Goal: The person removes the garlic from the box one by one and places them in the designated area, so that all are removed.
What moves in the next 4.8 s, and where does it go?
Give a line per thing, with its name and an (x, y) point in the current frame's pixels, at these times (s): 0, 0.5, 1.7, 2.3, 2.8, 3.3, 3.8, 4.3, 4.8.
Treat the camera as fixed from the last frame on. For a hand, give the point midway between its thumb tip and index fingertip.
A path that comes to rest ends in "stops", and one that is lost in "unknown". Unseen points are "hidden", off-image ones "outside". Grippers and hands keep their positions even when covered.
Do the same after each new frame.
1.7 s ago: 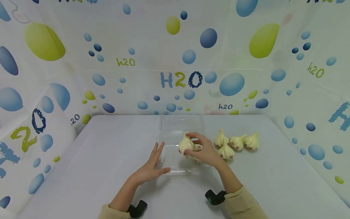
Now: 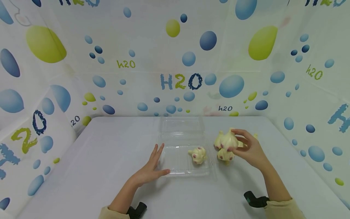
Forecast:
white garlic bulb: (229, 142) (238, 142) (243, 149) (243, 151) (241, 154) stops
right hand: (226, 141) (235, 141) (239, 148) (239, 149) (236, 151) (236, 151) (237, 151) (241, 142) (231, 139)

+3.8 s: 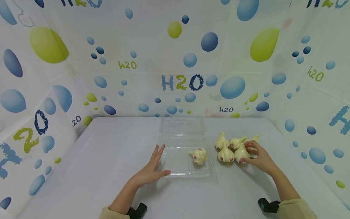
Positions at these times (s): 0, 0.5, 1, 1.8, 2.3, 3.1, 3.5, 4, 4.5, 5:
white garlic bulb: (200, 156) (200, 156) (200, 156) (200, 156) (200, 156) (196, 157) (194, 157) (193, 155) (196, 148) (202, 143)
right hand: (238, 152) (242, 143) (232, 140) (199, 141) (190, 145) (186, 150) (185, 156) (185, 155) (187, 148) (195, 142)

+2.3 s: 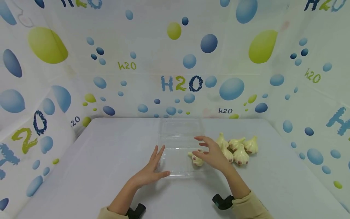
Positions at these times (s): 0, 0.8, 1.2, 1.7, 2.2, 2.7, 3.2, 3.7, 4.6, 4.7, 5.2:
white garlic bulb: (197, 158) (196, 158) (193, 158) (192, 156) (195, 149) (201, 143) (206, 143) (214, 142) (235, 141) (237, 141) (249, 143)
right hand: (189, 145) (185, 151) (185, 157) (184, 155) (187, 149) (194, 143) (199, 141) (207, 138) (228, 137) (231, 137) (242, 138)

